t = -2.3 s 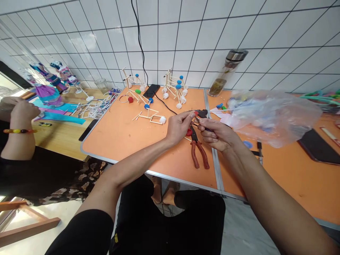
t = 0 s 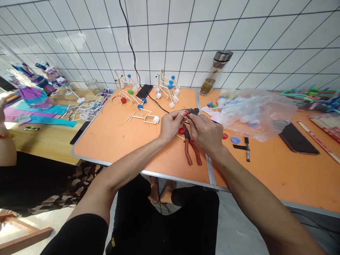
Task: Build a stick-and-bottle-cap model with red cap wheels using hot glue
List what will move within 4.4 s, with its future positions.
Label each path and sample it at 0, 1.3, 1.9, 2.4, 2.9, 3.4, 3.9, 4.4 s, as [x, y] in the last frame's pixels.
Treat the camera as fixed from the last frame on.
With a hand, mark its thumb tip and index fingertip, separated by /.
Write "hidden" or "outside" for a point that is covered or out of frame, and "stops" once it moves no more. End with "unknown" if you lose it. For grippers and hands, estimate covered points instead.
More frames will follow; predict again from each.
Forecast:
small metal craft knife: [189, 118] [193, 120] [191, 121] [196, 126] [192, 120] [191, 116] [191, 118] [189, 120]

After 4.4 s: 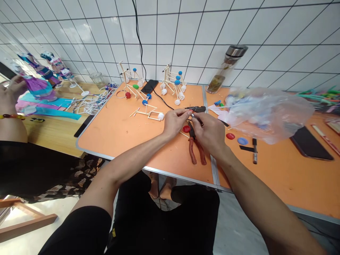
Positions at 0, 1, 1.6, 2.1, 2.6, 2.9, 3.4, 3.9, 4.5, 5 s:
small metal craft knife: [195, 118] [193, 119] [202, 123] [196, 118] [192, 118] [200, 124] [193, 117] [197, 118] [202, 121] [198, 117]

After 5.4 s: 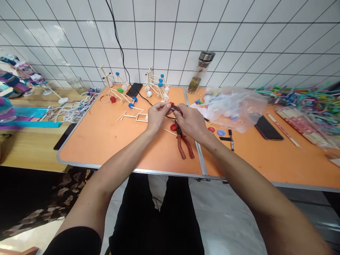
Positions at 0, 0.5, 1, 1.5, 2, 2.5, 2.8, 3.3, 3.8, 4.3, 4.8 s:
red bottle cap: [171, 105] [161, 100] [165, 104] [169, 106] stops
small metal craft knife: [177, 110] [172, 107] [173, 109] [174, 110] [174, 109] [174, 110] [174, 110] [174, 110] [174, 114] stops
left hand: [172, 102]/[170, 104] [158, 98]/[159, 97] [162, 103]/[165, 102] [166, 105]/[168, 104] [167, 106]/[169, 104] [167, 106]/[169, 104] [168, 105]/[169, 105] [170, 106]/[169, 105] [173, 108]/[171, 105] stops
right hand: [176, 112]/[175, 112] [174, 104]/[170, 115] [173, 111]/[172, 111] [175, 112]/[175, 113] [175, 112]/[175, 113] [175, 112]/[175, 112] [175, 112]/[174, 112] [175, 112]/[174, 113] [169, 110]/[173, 117] [170, 114]/[169, 118] [171, 114]/[170, 118]

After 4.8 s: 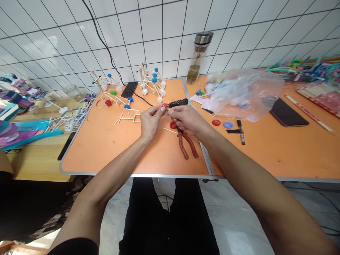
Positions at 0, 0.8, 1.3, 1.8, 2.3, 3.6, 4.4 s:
left hand: [168, 106]/[166, 105] [166, 105]/[166, 104] [166, 107]/[167, 106] [165, 103]/[163, 108] [165, 103]/[165, 102] [164, 102]/[164, 103] [161, 100]/[163, 97]

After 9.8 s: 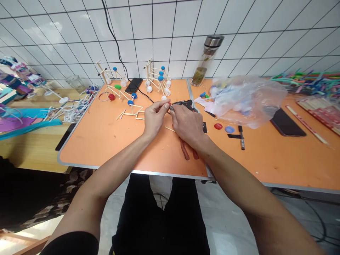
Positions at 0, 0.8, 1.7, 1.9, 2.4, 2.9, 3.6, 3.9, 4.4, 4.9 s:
left hand: [171, 103]/[170, 102] [172, 103]/[171, 103] [169, 104]/[171, 104] [167, 103]/[168, 103] [161, 102]/[165, 102] [164, 100]/[167, 101] [164, 100]/[167, 102] [164, 101]/[167, 102] [171, 102]/[170, 102] [172, 102]/[171, 100]

